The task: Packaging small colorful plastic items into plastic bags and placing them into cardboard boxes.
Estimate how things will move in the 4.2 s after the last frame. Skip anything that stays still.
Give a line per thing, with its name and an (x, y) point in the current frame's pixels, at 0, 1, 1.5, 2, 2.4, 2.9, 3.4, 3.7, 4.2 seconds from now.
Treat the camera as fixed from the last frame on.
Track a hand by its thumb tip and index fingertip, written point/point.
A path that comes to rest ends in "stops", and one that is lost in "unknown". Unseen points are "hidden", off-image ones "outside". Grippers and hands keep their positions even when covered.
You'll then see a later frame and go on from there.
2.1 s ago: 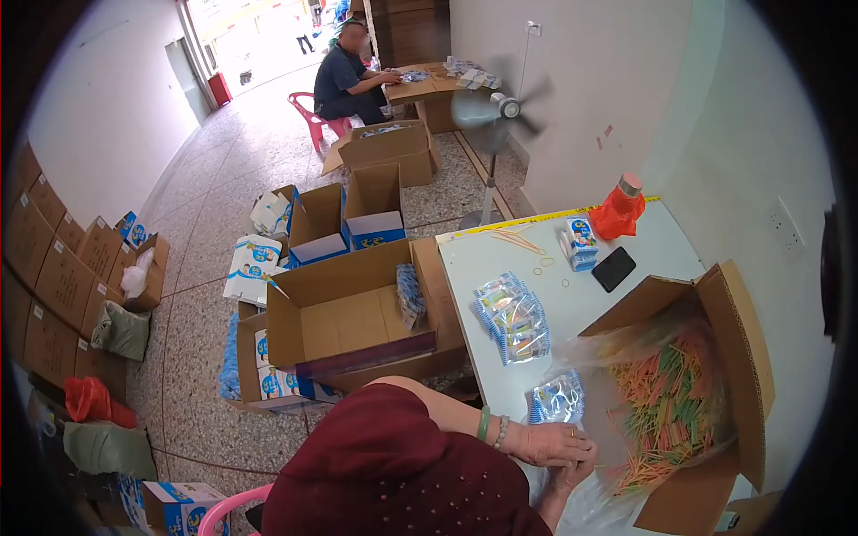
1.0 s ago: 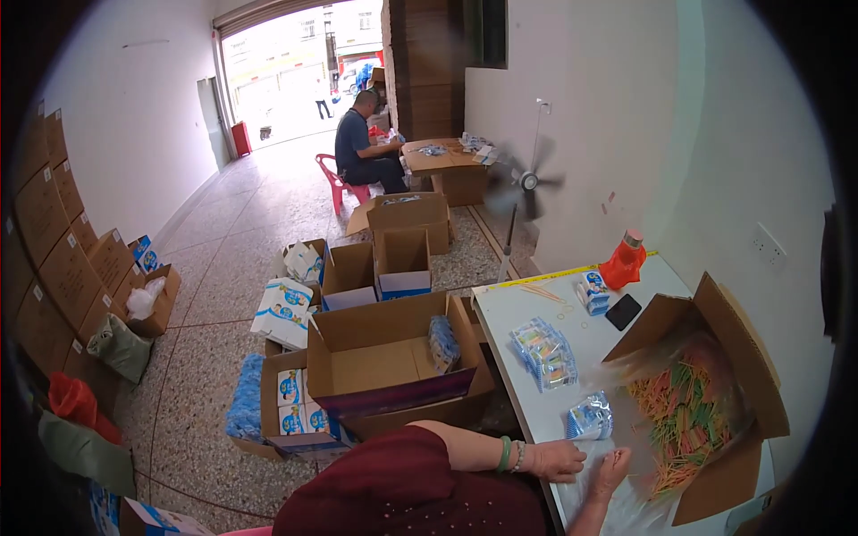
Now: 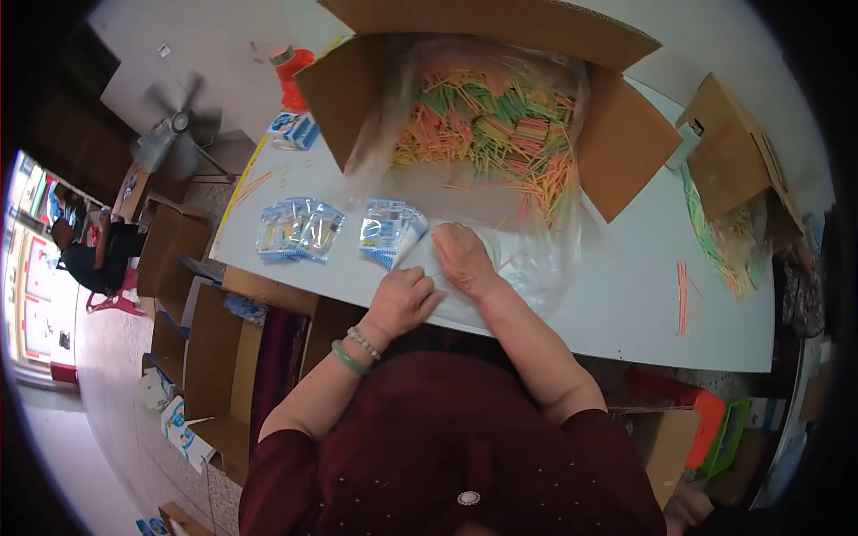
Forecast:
left hand: (440, 296)/(425, 296) (453, 293)/(441, 290) (454, 290)/(441, 287) (452, 291)/(440, 287) (450, 291)/(438, 287) (451, 291)/(438, 288) (451, 292)/(438, 288) (454, 292)/(441, 287) (447, 298)/(433, 299)
right hand: (437, 241)/(438, 239) (480, 188)/(482, 183) (506, 185)/(511, 180) (510, 181)/(512, 174) (503, 198)/(505, 196) (500, 199)/(498, 195) (492, 204)/(489, 200) (485, 207)/(481, 204) (485, 212)/(481, 209)

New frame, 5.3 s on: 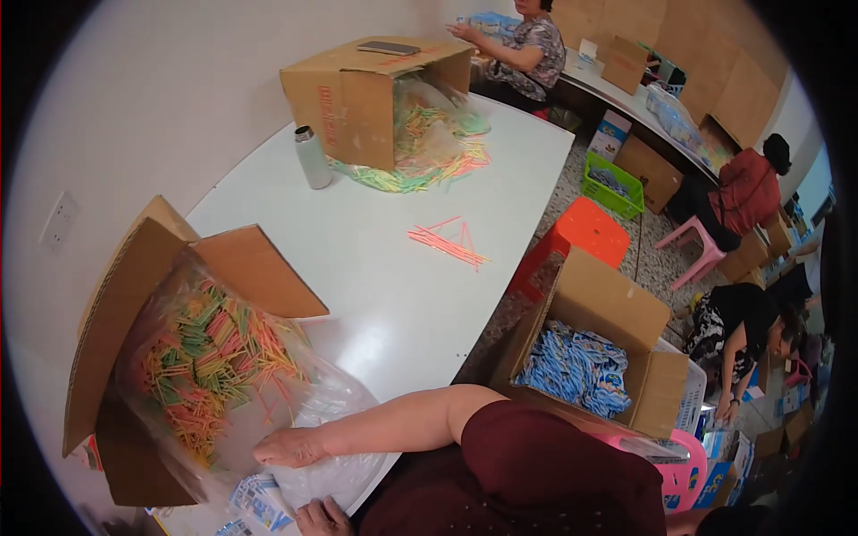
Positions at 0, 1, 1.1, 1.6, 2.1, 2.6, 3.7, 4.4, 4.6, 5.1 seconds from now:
left hand: (324, 500)/(323, 507) (326, 502)/(324, 509) (326, 501)/(324, 509) (326, 500)/(326, 512) (326, 500)/(327, 513) (326, 498)/(325, 510) (334, 479)/(331, 488) (332, 474)/(327, 482) (339, 474)/(334, 483) (252, 526)/(245, 533)
right hand: (269, 465)/(270, 460) (269, 464)/(269, 459) (269, 464)/(269, 459) (270, 455)/(273, 450) (265, 457)/(264, 450) (271, 464)/(267, 457) (282, 425)/(280, 425) (285, 419)/(285, 415) (284, 417)/(278, 417) (282, 438)/(270, 430)

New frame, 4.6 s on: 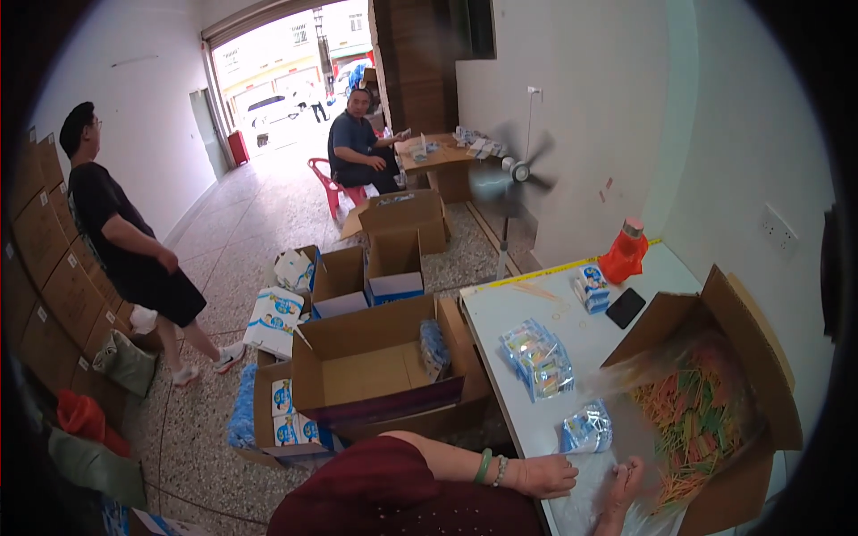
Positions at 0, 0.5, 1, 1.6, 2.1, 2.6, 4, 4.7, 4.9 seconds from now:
small blue-striped plastic bag: (586, 429) (586, 429) (591, 427) (598, 418) (587, 465) (587, 474) (598, 482) (597, 485) (595, 490)
left hand: (563, 494)/(559, 485) (571, 396)/(568, 384) (590, 423)/(578, 412) (600, 412)/(599, 411) (596, 463)/(592, 459) (589, 474)/(591, 472) (587, 482)/(580, 483) (587, 488)/(582, 490) (584, 490)/(580, 491)
right hand: (623, 468)/(625, 462) (615, 463)/(624, 454) (618, 470)/(623, 460) (638, 465)/(639, 456) (607, 469)/(606, 476) (605, 472)/(600, 475) (648, 468)/(643, 467) (637, 479)/(635, 478) (647, 481)/(642, 479)

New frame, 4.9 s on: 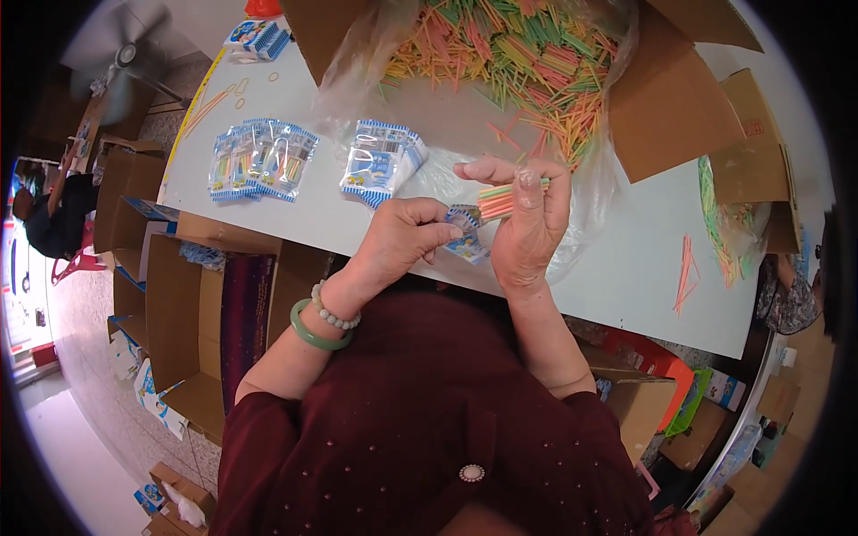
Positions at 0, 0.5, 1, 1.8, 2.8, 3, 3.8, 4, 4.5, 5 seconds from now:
small blue-striped plastic bag: (465, 234) (466, 235) (471, 245) (461, 217) (465, 208) (483, 204) (320, 150) (294, 146) (303, 164) hidden
left hand: (458, 233)/(454, 237) (461, 232)/(459, 238) (463, 242)/(461, 247) (459, 194)/(474, 189) (462, 221)/(463, 210) (475, 215)/(472, 205) (363, 157)/(357, 157) (306, 151)/(301, 150) (231, 154)/(220, 174) (266, 166)/(259, 145)
right hand: (527, 174)/(516, 172) (513, 182)/(508, 183) (514, 190)/(509, 191) (493, 211)/(493, 177) (474, 227)/(470, 207) (482, 224)/(478, 207) (449, 206)/(445, 203) (451, 210)/(448, 207) (324, 203)/(334, 204) (299, 167)/(323, 148)

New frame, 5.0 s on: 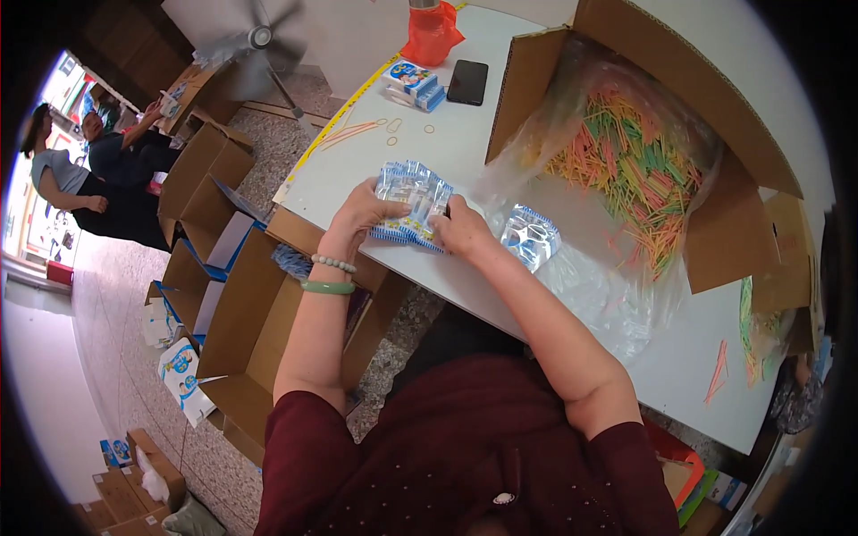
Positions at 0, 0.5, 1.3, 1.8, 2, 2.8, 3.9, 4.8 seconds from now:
stack of filled blue-striped bags: (413, 208) (409, 229) (414, 220) (407, 227) (413, 225) (245, 295) (339, 296) (332, 290)
left hand: (408, 210)/(400, 187) (407, 248)/(392, 206) (420, 245)/(409, 196) (423, 259)/(408, 210) (431, 255)/(414, 207) (287, 301)/(267, 274) (364, 317)/(357, 287) (353, 313)/(335, 292)
right hand: (434, 221)/(457, 210) (432, 239)/(437, 212) (431, 245)/(430, 206) (426, 246)/(423, 209) (433, 239)/(436, 211) (305, 297)/(293, 270) (372, 289)/(381, 271) (367, 287)/(373, 288)

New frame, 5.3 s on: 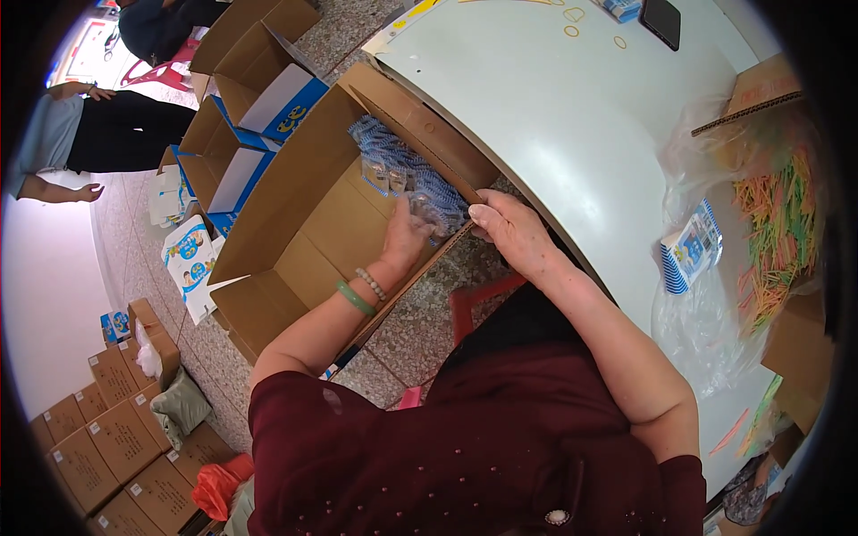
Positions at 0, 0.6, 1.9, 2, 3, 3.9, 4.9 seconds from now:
stack of filled blue-striped bags: (438, 206) (454, 190) (454, 190) (454, 190) hidden hidden hidden
small blue-striped plastic bag: (693, 245) (693, 245) (693, 245) (693, 245) (693, 245) (693, 244) (724, 313)
left hand: (429, 231)/(413, 198) (397, 194)/(392, 178) (379, 260)/(371, 243) (376, 260)/(367, 246) (673, 199)/(663, 177) (654, 190)/(652, 171) (713, 300)/(713, 290)
right hand: (471, 209)/(475, 197) (473, 211)/(474, 202) (652, 355)/(643, 334) (662, 354)/(656, 334) (658, 286)/(654, 272) (667, 323)/(664, 309) (698, 313)/(691, 305)

